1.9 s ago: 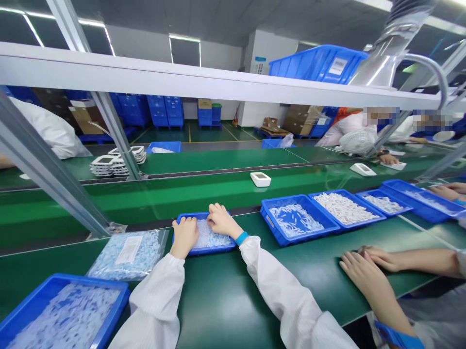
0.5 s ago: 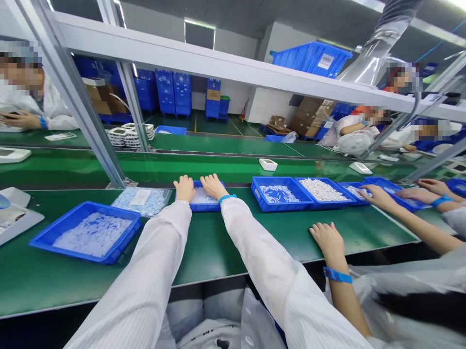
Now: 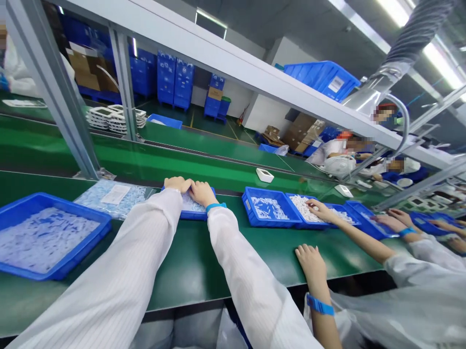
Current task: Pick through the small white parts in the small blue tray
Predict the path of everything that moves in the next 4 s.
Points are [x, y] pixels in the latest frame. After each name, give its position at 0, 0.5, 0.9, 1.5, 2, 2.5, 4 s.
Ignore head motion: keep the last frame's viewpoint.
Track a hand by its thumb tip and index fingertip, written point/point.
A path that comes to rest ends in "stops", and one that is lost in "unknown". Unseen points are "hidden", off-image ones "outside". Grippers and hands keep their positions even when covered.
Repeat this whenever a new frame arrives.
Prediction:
right hand: [222, 214]/[225, 210] [256, 224]/[251, 227] [194, 185]/[195, 184] [199, 182]/[197, 182] [201, 182]/[199, 184] [198, 187]/[195, 189] [194, 180]/[194, 185]

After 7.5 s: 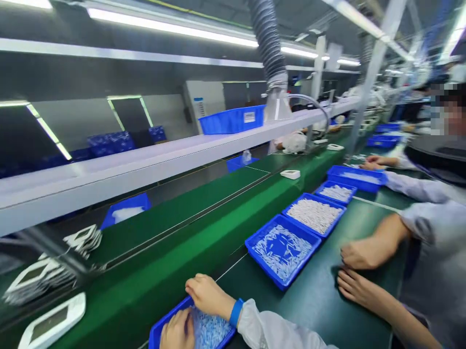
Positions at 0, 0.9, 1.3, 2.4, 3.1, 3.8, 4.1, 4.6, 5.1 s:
right hand: [188, 290]/[188, 293] [185, 315]/[183, 319] [183, 319]/[179, 318] [185, 326]/[182, 334] [180, 322]/[185, 329] [180, 320]/[185, 336] [182, 321]/[184, 336] [184, 324]/[184, 339] [187, 325]/[185, 341]

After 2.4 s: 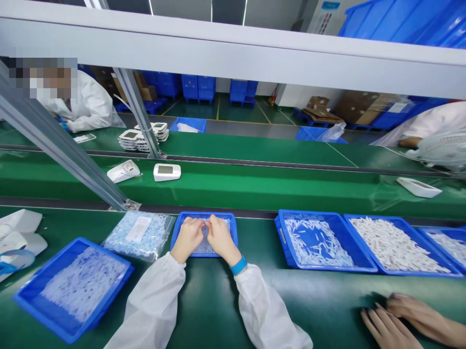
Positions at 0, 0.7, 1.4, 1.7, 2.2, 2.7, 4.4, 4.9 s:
left hand: [200, 224]/[204, 228] [202, 224]/[207, 229] [200, 223]/[205, 225] [199, 224]/[205, 226] [199, 226]/[205, 230] [200, 227]/[206, 232] [205, 222]/[209, 218] [204, 225]/[209, 222]
right hand: [210, 225]/[207, 227] [208, 220]/[210, 226] [209, 219]/[208, 229] [209, 220]/[207, 229] [210, 223]/[206, 230] [211, 225]/[206, 232] [226, 220]/[224, 225] unknown

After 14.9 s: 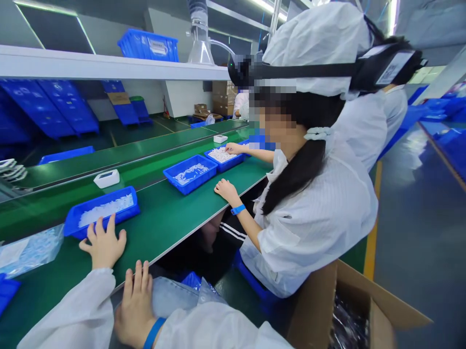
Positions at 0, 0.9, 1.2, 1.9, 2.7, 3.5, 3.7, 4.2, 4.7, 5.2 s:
small blue tray of white parts: [103, 212] [103, 212] [103, 212] [103, 212] [103, 212] [103, 212] [103, 212] [103, 212] [116, 219] [110, 217]
left hand: [124, 226]/[114, 215] [122, 234]/[111, 222] [120, 236]/[108, 224] [109, 305]/[105, 281] [119, 300]/[111, 281] [102, 319]/[102, 286] [98, 318]/[104, 285] [69, 220]/[82, 217] [102, 209]/[110, 210] [110, 206]/[115, 210]
right hand: [116, 318]/[131, 269] [139, 306]/[131, 281] [137, 307]/[129, 281] [145, 294]/[132, 278] [146, 288]/[144, 284] [154, 287]/[139, 287] [149, 288]/[139, 296] [104, 215]/[99, 211] [108, 219]/[121, 225] [123, 209]/[123, 212]

